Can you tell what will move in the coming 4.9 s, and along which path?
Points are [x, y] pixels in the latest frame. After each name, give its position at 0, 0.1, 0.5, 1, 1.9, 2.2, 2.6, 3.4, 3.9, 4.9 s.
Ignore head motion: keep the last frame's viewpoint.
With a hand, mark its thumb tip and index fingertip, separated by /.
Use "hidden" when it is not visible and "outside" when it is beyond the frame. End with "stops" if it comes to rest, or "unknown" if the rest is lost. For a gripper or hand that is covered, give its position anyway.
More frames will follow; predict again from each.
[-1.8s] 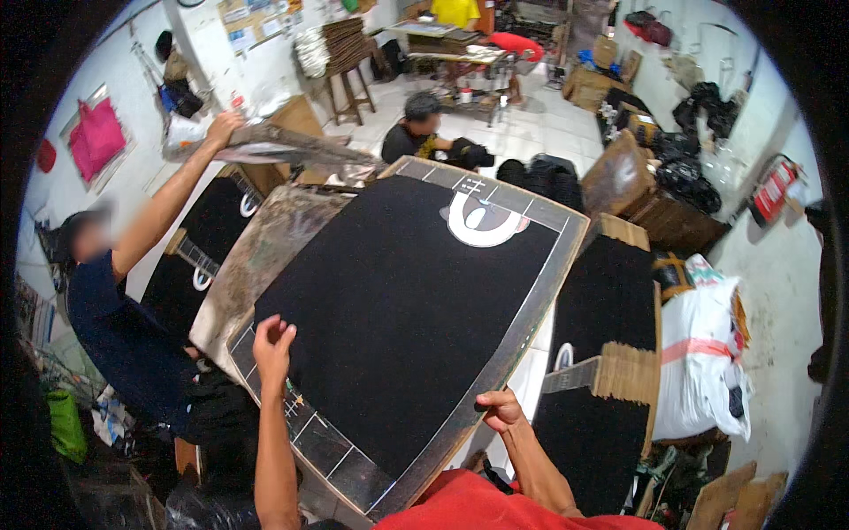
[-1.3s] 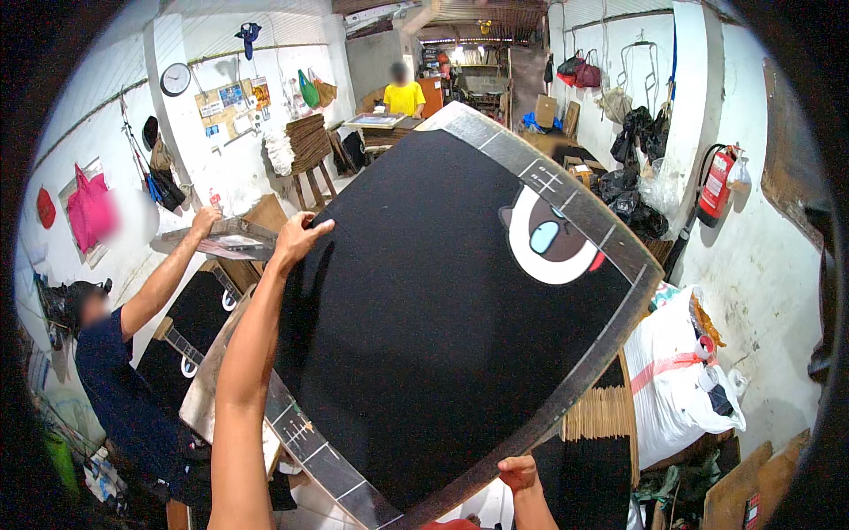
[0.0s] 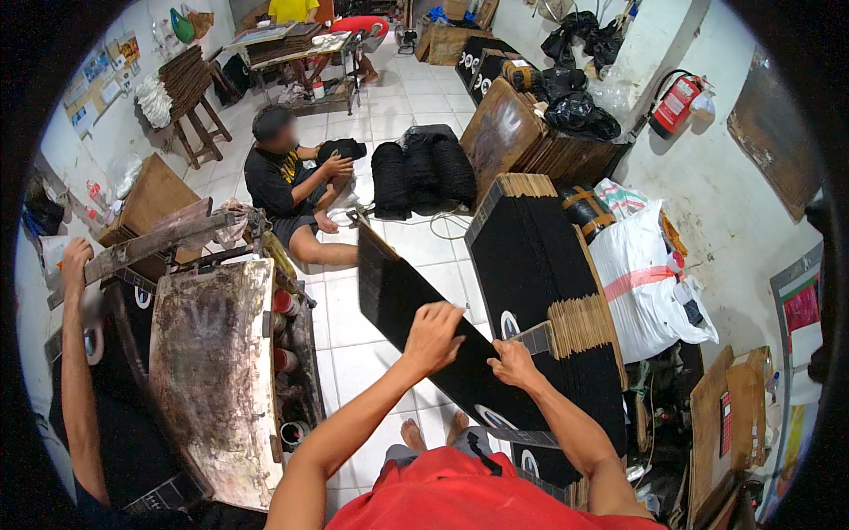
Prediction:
board with black printed fabric: [444, 347] [457, 345] [495, 325] [501, 292] [501, 270] [506, 265] [501, 273] stops
left hand: [459, 342]/[461, 315] [434, 362]/[432, 340] [395, 460]/[381, 456] [428, 435]/[417, 437] [421, 442]/[412, 443] [423, 436]/[414, 438] [412, 414]/[405, 414] [371, 466]/[372, 469] [410, 457]/[411, 460] [442, 489]/[433, 494]
right hand: [492, 360]/[501, 353] [497, 354]/[503, 348] [524, 331]/[528, 328] [520, 284]/[524, 283] [520, 262]/[524, 262] [523, 259]/[528, 255] [503, 313]/[509, 306] [516, 425]/[520, 421] [531, 418]/[534, 412] [758, 487]/[786, 459]

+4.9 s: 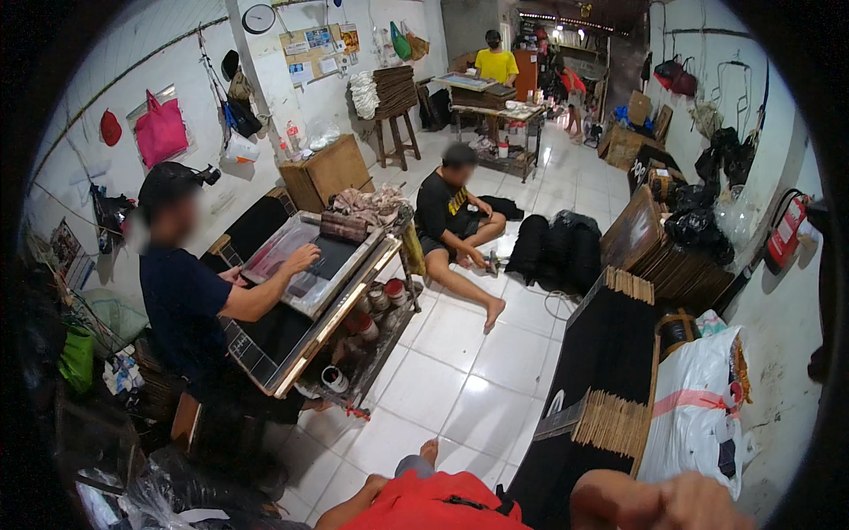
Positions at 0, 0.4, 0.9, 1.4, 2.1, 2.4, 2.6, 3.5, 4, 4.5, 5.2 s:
left hand: [398, 487]/[388, 488] [398, 481]/[390, 481] [405, 466]/[397, 470] [398, 462]/[392, 468] [398, 465]/[392, 470] [395, 469]/[389, 474] [393, 473]/[387, 478] [333, 439]/[332, 442] [328, 424]/[328, 428] [295, 424]/[293, 425] [301, 421]/[301, 423]

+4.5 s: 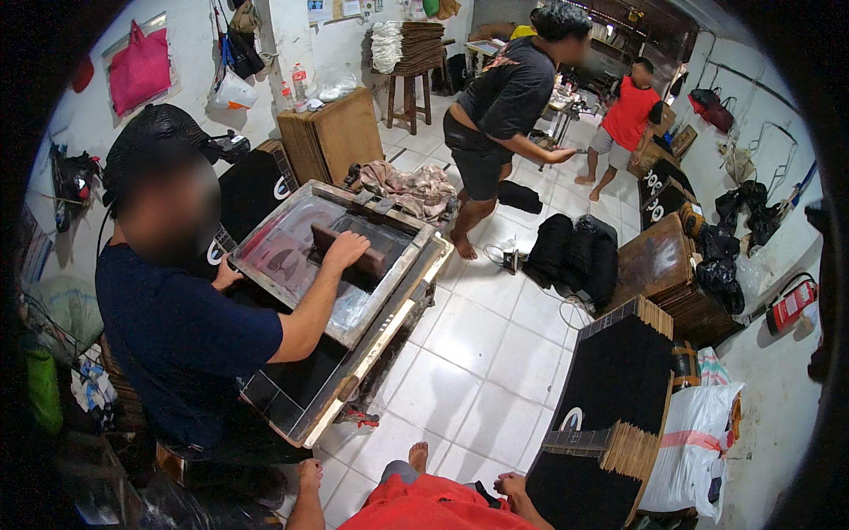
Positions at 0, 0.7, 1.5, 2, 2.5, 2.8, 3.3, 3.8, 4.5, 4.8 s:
board with black printed fabric: [322, 342] [322, 342] [321, 303] [381, 345] [584, 423] [657, 424] [591, 493] [547, 492] [547, 505] [557, 507]
left hand: [318, 460]/[316, 462] [325, 457]/[325, 459] [274, 440]/[275, 442] [264, 443]/[254, 443] [459, 319]/[439, 291] [615, 263]/[584, 257] [632, 478]/[627, 446] [552, 520]/[564, 506] [373, 518]/[366, 500] [381, 510]/[373, 502]
right hand: [499, 480]/[498, 477] [501, 485]/[498, 483] [362, 334]/[358, 331] [441, 403]/[439, 389] outside/[580, 514] outside outside [550, 529]/[558, 522] [534, 519]/[539, 516] [547, 521]/[549, 519]

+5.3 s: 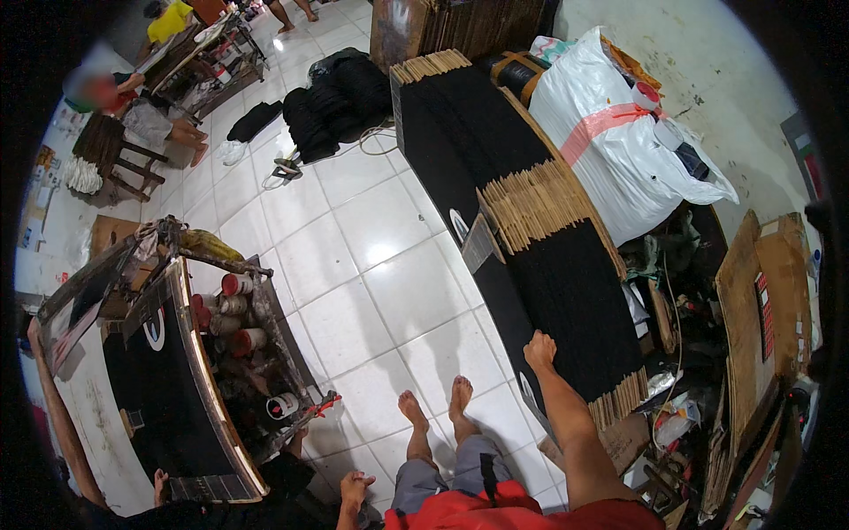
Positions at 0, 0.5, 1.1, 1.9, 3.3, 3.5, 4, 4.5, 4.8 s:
board with black printed fabric: [511, 329] [511, 323] [497, 303] stops
left hand: [371, 478]/[363, 477] [369, 474]/[360, 472] [387, 465]/[377, 462] [334, 432]/[331, 434] [392, 414]/[391, 422] [390, 410]/[388, 416] [388, 415]/[386, 424] [392, 416]/[389, 419] [389, 416]/[388, 430]
right hand: [533, 344]/[537, 338] [535, 339]/[540, 333] [520, 415]/[527, 404] [491, 462]/[497, 458] [503, 346]/[511, 347] [502, 342]/[505, 342] [488, 347]/[493, 344] [495, 349]/[495, 347] [494, 352]/[494, 348]

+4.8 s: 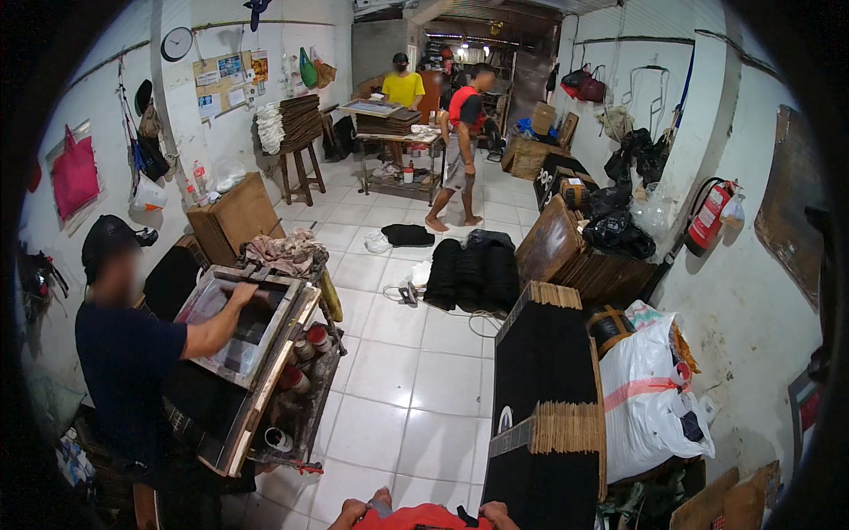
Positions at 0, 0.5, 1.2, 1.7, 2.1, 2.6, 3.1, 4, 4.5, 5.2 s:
board with black printed fabric: [223, 387] [223, 387] [223, 387] [223, 387] [223, 387] [223, 387] [223, 387] [223, 387] [209, 349] [200, 318]
left hand: [374, 506]/[364, 515] [365, 484]/[365, 488] outside outside outside [293, 489]/[294, 494] [307, 468]/[307, 470] [301, 500]/[300, 503] [225, 478]/[227, 481] [180, 453]/[183, 458]
right hand: [481, 510]/[482, 508] [480, 505]/[478, 505] [465, 483]/[468, 480] [479, 494]/[480, 494] [471, 491]/[471, 493] [469, 503]/[469, 506] [408, 476]/[411, 474] [428, 465]/[428, 463] [337, 444]/[338, 444] [271, 392]/[270, 389]

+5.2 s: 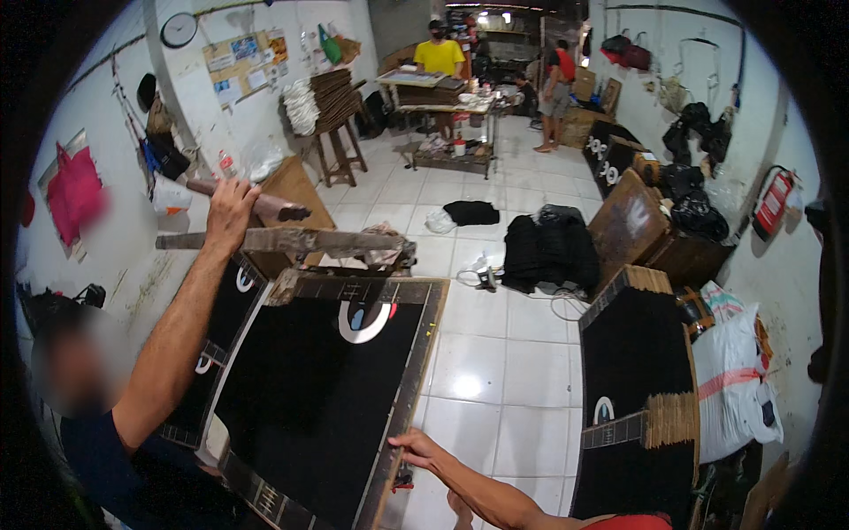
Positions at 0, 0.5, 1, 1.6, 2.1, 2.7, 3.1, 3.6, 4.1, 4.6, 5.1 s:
board with black printed fabric: [318, 404] [563, 449] [669, 365] [655, 406] [606, 403] [621, 381] [622, 360] [620, 338] [622, 338] [621, 353] [621, 353]
left hand: outside [394, 454]/[376, 443] [576, 205]/[534, 198] [663, 370]/[643, 350] [621, 404]/[626, 379] [463, 512]/[450, 510] [511, 509]/[504, 512] [502, 509]/[498, 511] [500, 505]/[497, 508] [508, 460]/[504, 463] [453, 485]/[451, 488]
right hand: [393, 439]/[389, 434] [603, 501]/[605, 492] [663, 509]/[670, 487] [634, 494]/[640, 479] [620, 424]/[626, 419] [629, 405]/[631, 400] [629, 377]/[632, 376] [629, 348]/[632, 348] [630, 347]/[634, 345] [603, 409]/[607, 405] [596, 508]/[602, 504]

